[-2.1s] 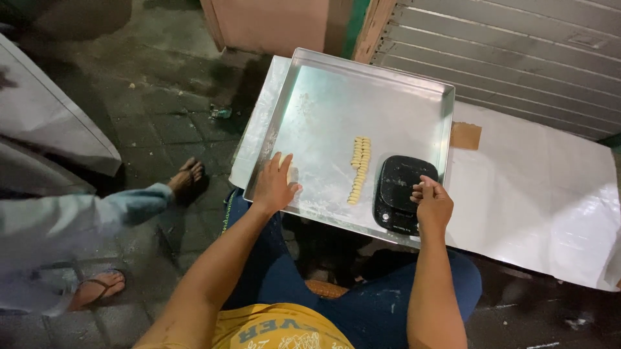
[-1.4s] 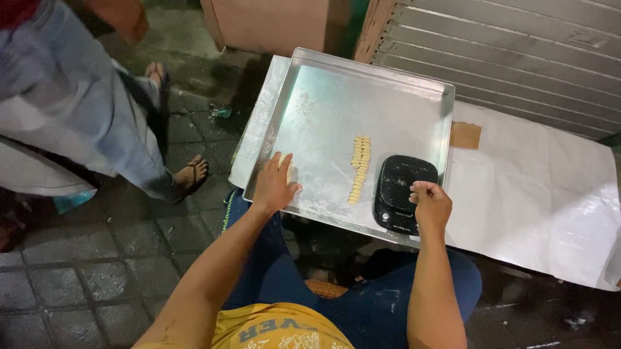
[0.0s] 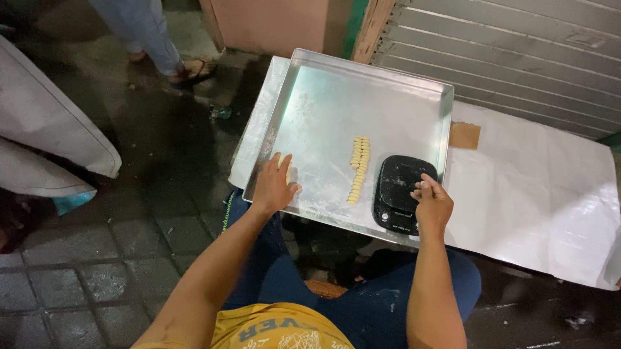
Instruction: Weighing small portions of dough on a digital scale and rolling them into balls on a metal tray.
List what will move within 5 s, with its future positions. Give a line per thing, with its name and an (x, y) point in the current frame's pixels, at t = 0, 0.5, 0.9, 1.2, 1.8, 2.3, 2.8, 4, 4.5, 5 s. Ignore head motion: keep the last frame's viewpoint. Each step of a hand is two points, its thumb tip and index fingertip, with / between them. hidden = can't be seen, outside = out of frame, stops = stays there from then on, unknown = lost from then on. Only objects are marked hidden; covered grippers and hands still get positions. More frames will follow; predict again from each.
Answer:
small pale dough piece: (423, 185) (424, 185) (420, 187) (424, 187) (423, 186) (424, 186) (425, 184) (424, 188) (340, 201) hidden
left hand: (299, 186)/(289, 156) (299, 187)/(289, 156) (299, 186)/(289, 155) (299, 187)/(289, 156) (299, 187)/(289, 156) (298, 187)/(289, 156) (298, 187)/(288, 157) (303, 191)/(287, 152) (325, 181)/(328, 173) (328, 198)/(349, 198)
right hand: (427, 185)/(425, 177) (429, 184)/(421, 184) (423, 187)/(422, 179) (426, 185)/(423, 181) (426, 186)/(422, 181) (427, 185)/(422, 181) (428, 185)/(424, 180) (427, 186)/(423, 181) (337, 202)/(336, 202) (329, 202)/(342, 167)

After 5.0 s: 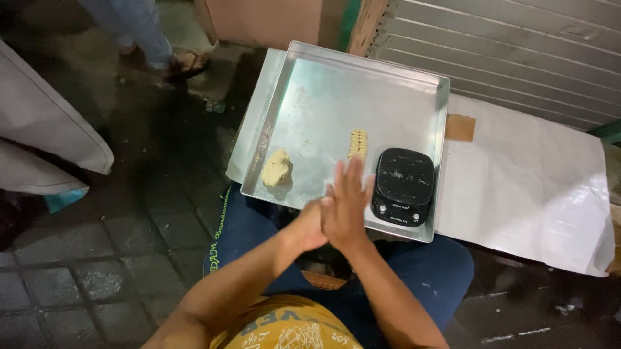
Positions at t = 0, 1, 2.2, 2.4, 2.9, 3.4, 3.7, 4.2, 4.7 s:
left hand: (325, 192)/(346, 192) (323, 183)/(360, 182) (290, 155)/(332, 169) (319, 186)/(349, 184) (325, 183)/(361, 184) (321, 172)/(335, 201) (299, 161)/(337, 155) (315, 191)/(335, 167) (313, 220)/(327, 177)
right hand: (326, 197)/(339, 161) (297, 237)/(317, 181) (293, 239)/(318, 161) (313, 231)/(335, 154) (329, 228)/(349, 156) (319, 226)/(346, 159) (291, 257)/(307, 183) (290, 270)/(299, 190) (311, 250)/(330, 171)

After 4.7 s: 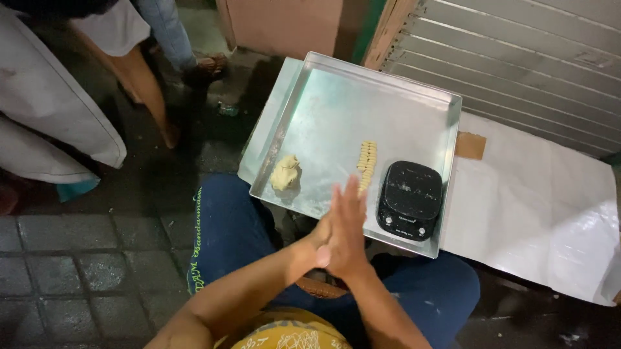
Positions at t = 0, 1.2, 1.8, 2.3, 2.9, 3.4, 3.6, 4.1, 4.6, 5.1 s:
left hand: (323, 227)/(339, 185) (311, 255)/(332, 186) (327, 190)/(361, 187) (333, 192)/(364, 192) (328, 211)/(363, 189) (326, 184)/(366, 178) (322, 257)/(337, 189) (331, 198)/(368, 192) (320, 179)/(366, 172) (311, 174)/(345, 165)
right hand: (320, 256)/(343, 179) (323, 257)/(344, 181) (318, 271)/(334, 189) (339, 252)/(354, 176) (346, 247)/(362, 174) (342, 246)/(356, 175) (336, 252)/(353, 177) (347, 250)/(361, 175) (336, 249)/(351, 175) (322, 256)/(338, 183)

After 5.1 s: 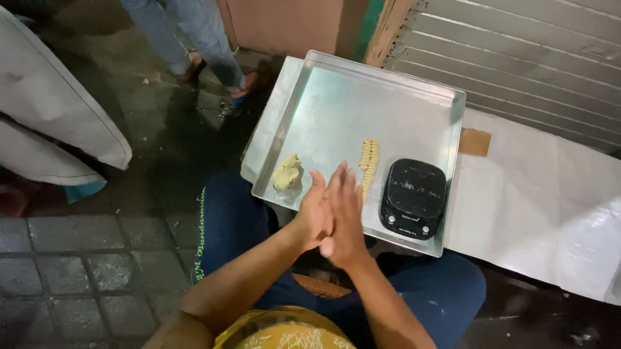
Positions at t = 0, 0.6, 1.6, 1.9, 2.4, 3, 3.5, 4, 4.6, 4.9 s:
left hand: (310, 173)/(345, 163) (307, 174)/(345, 165) (323, 197)/(343, 172) (341, 201)/(374, 199) (338, 186)/(375, 195) (341, 195)/(372, 190) (319, 178)/(363, 177) (306, 170)/(348, 164) (316, 176)/(358, 171) (307, 257)/(332, 188)
right hand: (322, 255)/(336, 181) (322, 255)/(336, 182) (310, 272)/(315, 199) (339, 250)/(357, 176) (335, 247)/(356, 174) (340, 248)/(354, 176) (336, 239)/(352, 173) (318, 251)/(334, 180) (329, 248)/(345, 175) (325, 260)/(342, 180)

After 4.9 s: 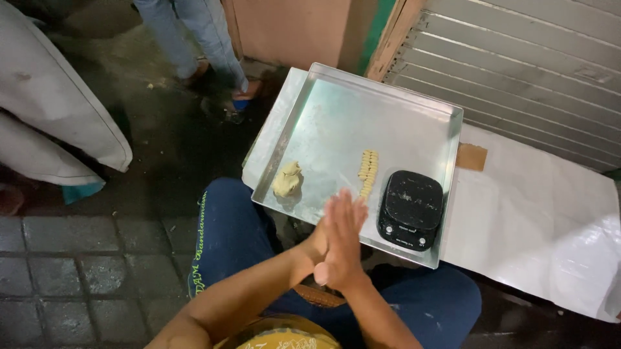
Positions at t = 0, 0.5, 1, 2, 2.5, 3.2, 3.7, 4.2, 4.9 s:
left hand: (309, 265)/(335, 197) (347, 252)/(367, 211) (345, 203)/(376, 201) (312, 185)/(350, 176) (327, 221)/(339, 179) (312, 189)/(352, 184) (327, 251)/(328, 199) (335, 230)/(361, 206) (347, 251)/(353, 203)
right hand: (327, 268)/(345, 190) (337, 279)/(349, 196) (352, 260)/(365, 188) (321, 267)/(338, 196) (309, 285)/(324, 207) (310, 280)/(316, 209) (309, 288)/(325, 203) (340, 271)/(354, 190) (334, 273)/(347, 196)

